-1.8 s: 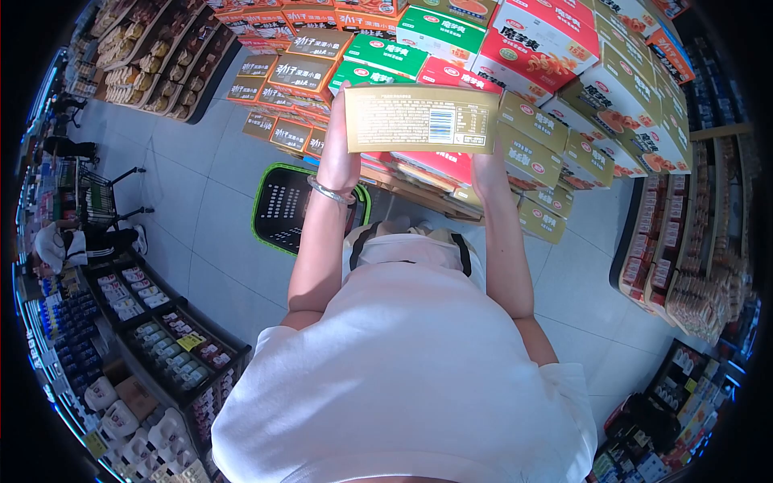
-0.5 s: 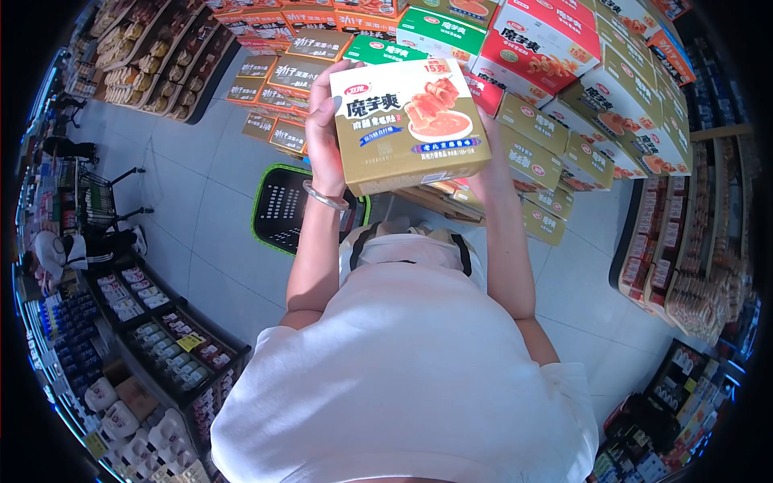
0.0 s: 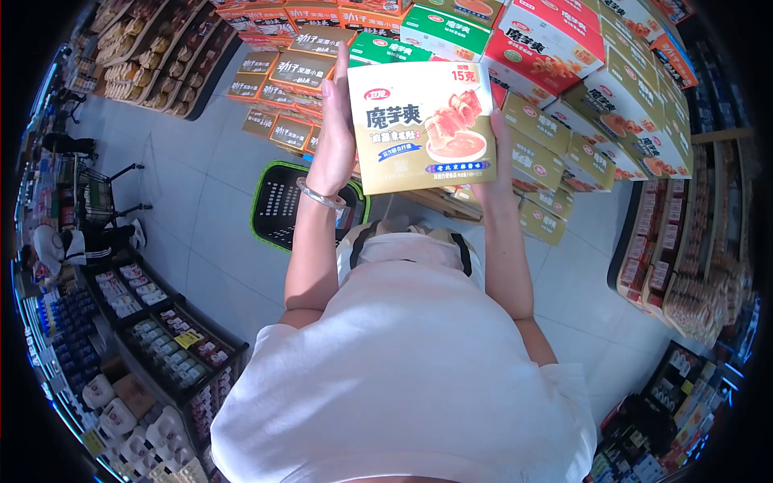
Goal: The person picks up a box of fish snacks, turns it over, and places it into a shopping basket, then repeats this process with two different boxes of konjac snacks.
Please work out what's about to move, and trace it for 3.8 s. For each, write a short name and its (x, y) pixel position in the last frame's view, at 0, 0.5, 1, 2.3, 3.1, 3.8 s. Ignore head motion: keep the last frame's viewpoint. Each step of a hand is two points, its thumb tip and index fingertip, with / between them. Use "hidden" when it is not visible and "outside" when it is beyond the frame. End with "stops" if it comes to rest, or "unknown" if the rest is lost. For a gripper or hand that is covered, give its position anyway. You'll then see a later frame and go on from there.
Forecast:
gold and white konjac snack box: (423, 127) (415, 125) (383, 152) (280, 209) (316, 228) (327, 215)
left hand: (323, 79)/(352, 56) (332, 92)/(371, 84) (290, 125)/(332, 109) (225, 228)/(246, 207) (297, 232)/(305, 226) (316, 221)/(319, 220)
right hand: (496, 108)/(470, 88) (492, 112)/(472, 89) (468, 139)/(450, 106) (310, 165)/(300, 153) (308, 206)/(314, 202) (323, 207)/(327, 204)

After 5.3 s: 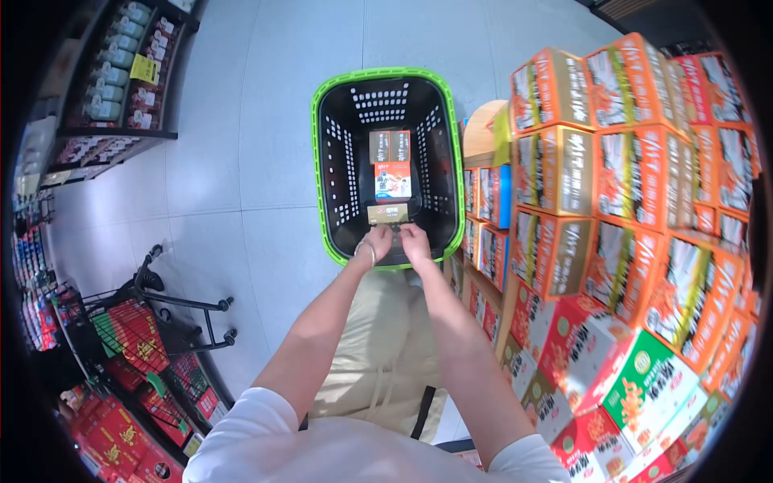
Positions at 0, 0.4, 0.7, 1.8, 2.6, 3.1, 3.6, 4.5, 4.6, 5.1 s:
green and white konjac snack box: (650, 395) (650, 395) (650, 395) (650, 395) (666, 387) (662, 383) (665, 382) hidden hidden outside
left hand: (389, 229)/(389, 234) (389, 341)/(385, 328) (444, 406)/(443, 390) unknown
right hand: (403, 230)/(401, 227) (422, 345)/(418, 340) (460, 419)/(458, 409) outside (649, 476)/(673, 463) (650, 464)/(673, 456) (652, 464)/(675, 454) unknown

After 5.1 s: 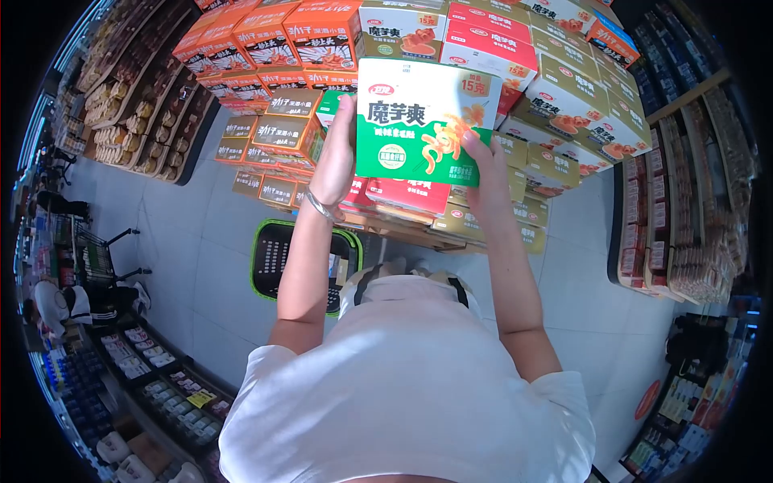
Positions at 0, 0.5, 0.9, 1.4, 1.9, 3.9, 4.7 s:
green and white konjac snack box: (424, 123) (410, 128) (403, 131) (407, 130) (404, 132) (394, 133) (396, 134)
left hand: (341, 98)/(376, 92) (347, 113)/(370, 108) (346, 124)/(366, 117) stops
right hand: (469, 132)/(456, 122) (467, 125)/(447, 117) (457, 122)/(437, 116) (460, 122)/(441, 115) (459, 123)/(439, 116) (451, 122)/(426, 119) (453, 122)/(427, 118)

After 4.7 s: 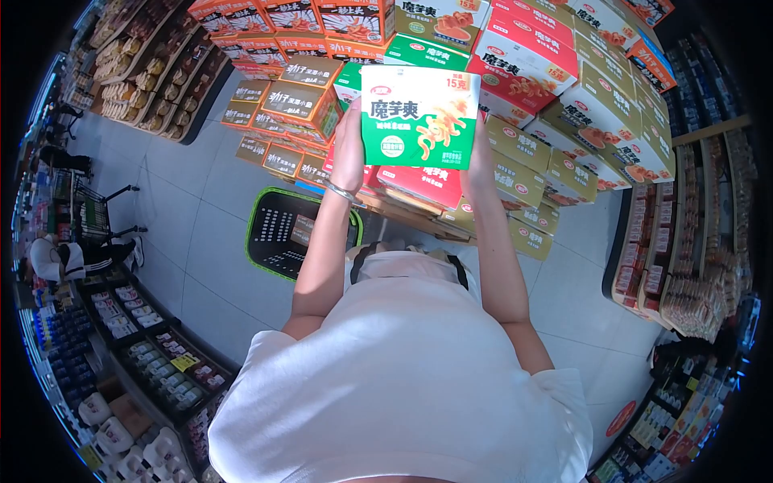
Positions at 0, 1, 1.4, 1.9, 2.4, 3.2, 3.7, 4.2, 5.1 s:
green and white konjac snack box: (419, 118) (419, 121) (419, 127) (419, 137) (421, 137) (420, 136) (422, 136) stops
right hand: (483, 115)/(455, 106) (483, 113)/(474, 93) (484, 116)/(468, 97) (484, 120)/(463, 102) (480, 127)/(457, 116) (484, 124)/(458, 111) (487, 124)/(459, 112) stops

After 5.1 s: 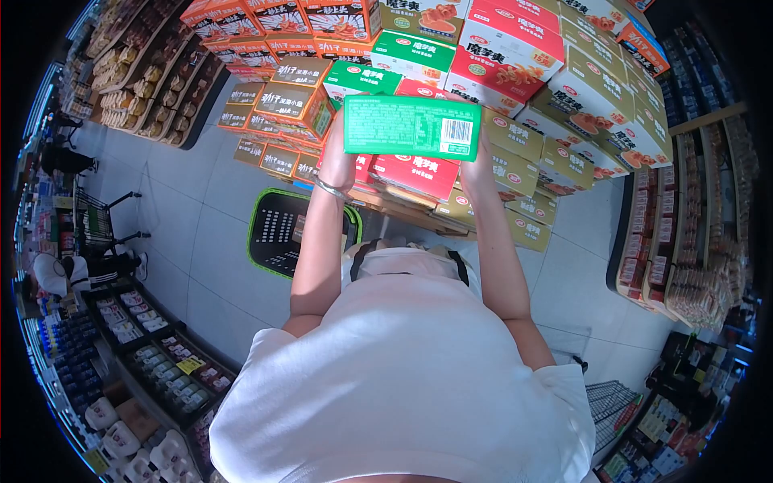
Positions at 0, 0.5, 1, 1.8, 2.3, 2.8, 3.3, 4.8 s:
green and white konjac snack box: (412, 127) (409, 130) (411, 129) (397, 124) (411, 124) (412, 134) (415, 138) (434, 148)
left hand: (353, 108)/(369, 98) (344, 100)/(363, 87) (345, 101)/(360, 87) (338, 83)/(341, 65) (358, 94)/(378, 76) (388, 118)/(408, 115) (378, 112)/(408, 114) (399, 117)/(411, 104)
right hand: (475, 113)/(450, 102) (472, 117)/(461, 113) (468, 119)/(451, 113) (461, 110)/(431, 114) (455, 116)/(422, 112) (455, 120)/(422, 116) (450, 129)/(422, 127) (460, 136)/(431, 137)

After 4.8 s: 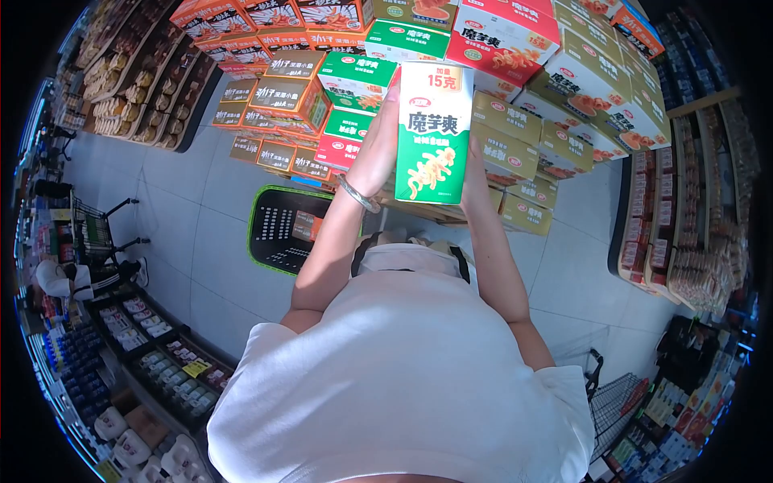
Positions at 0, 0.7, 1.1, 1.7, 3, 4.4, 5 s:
green and white konjac snack box: (434, 133) (414, 126) (408, 130) (422, 103) (397, 116) (395, 118) (391, 125)
left hand: (398, 101)/(409, 90) (380, 113)/(409, 108) (368, 119)/(400, 111) (327, 82)/(363, 78) (327, 93)/(350, 86) (323, 98)/(347, 91) (313, 108)/(340, 99)
right hand: (460, 120)/(430, 122) (471, 104)/(450, 110) (473, 100)/(454, 94) (475, 98)/(471, 81) (466, 104)/(454, 84) (463, 105)/(449, 88) (458, 111)/(446, 93)

